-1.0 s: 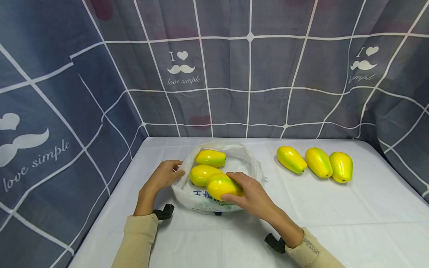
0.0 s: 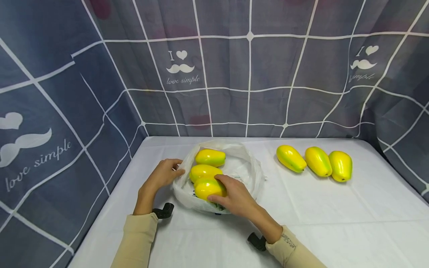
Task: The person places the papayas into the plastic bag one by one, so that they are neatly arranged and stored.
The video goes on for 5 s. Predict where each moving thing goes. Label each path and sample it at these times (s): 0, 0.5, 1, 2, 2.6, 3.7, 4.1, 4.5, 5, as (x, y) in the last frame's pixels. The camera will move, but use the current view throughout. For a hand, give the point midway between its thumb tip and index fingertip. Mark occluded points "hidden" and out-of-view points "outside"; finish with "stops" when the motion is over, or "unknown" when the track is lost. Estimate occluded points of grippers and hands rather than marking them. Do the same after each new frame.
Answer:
yellow-green papaya: (211, 189) (207, 188) (204, 188) (202, 189) stops
right hand: (209, 189) (205, 188) (202, 188) (200, 189) (201, 189) (214, 187) (224, 184) (235, 181) (249, 174)

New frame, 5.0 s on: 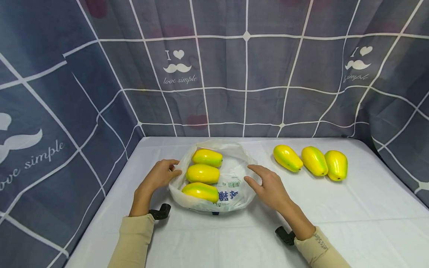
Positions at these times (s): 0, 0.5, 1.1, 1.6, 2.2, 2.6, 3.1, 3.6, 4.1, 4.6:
right hand: (246, 174) (260, 172) (276, 163) (282, 155) (285, 153) (287, 154) (286, 157) stops

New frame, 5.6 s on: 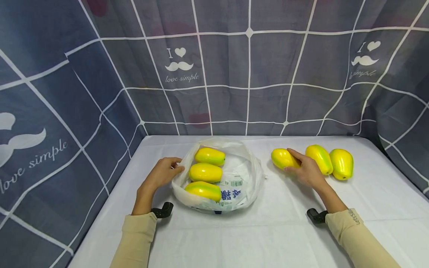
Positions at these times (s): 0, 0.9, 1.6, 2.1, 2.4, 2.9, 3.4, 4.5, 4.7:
yellow-green papaya: (286, 160) (259, 159) (242, 164) (239, 166) (239, 167) (237, 167) (237, 166) (238, 162) (238, 162)
right hand: (287, 159) (259, 161) (241, 165) (239, 166) (239, 167) (236, 167) (236, 167) (236, 161) (236, 161)

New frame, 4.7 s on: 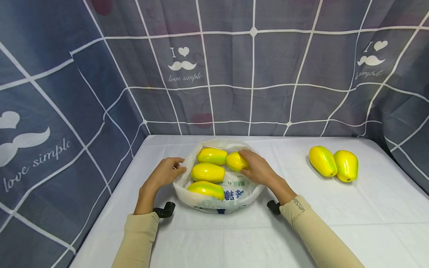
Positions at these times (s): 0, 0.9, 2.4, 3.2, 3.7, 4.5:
right hand: (239, 162) (240, 160) (264, 161) (291, 167) (304, 163) (318, 154)

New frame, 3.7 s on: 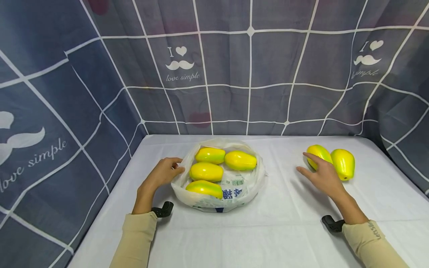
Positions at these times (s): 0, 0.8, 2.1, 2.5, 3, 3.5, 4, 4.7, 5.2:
yellow-green papaya: (320, 159) (319, 159) (314, 164) (315, 165) (314, 167) stops
right hand: (302, 162) (315, 153) (311, 158) (313, 161) (311, 164) stops

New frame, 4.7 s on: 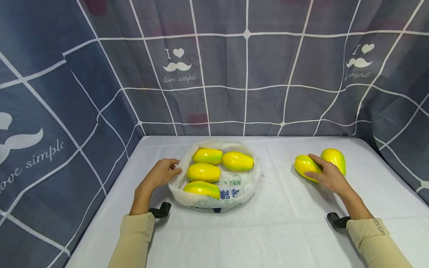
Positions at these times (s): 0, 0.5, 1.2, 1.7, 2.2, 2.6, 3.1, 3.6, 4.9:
yellow-green papaya: (310, 167) (308, 169) (288, 168) (270, 168) (247, 167) (236, 170) (238, 175) (236, 175) (236, 177)
right hand: (308, 164) (306, 164) (286, 166) (268, 167) (244, 167) (232, 171) (235, 175) (233, 175) (226, 156)

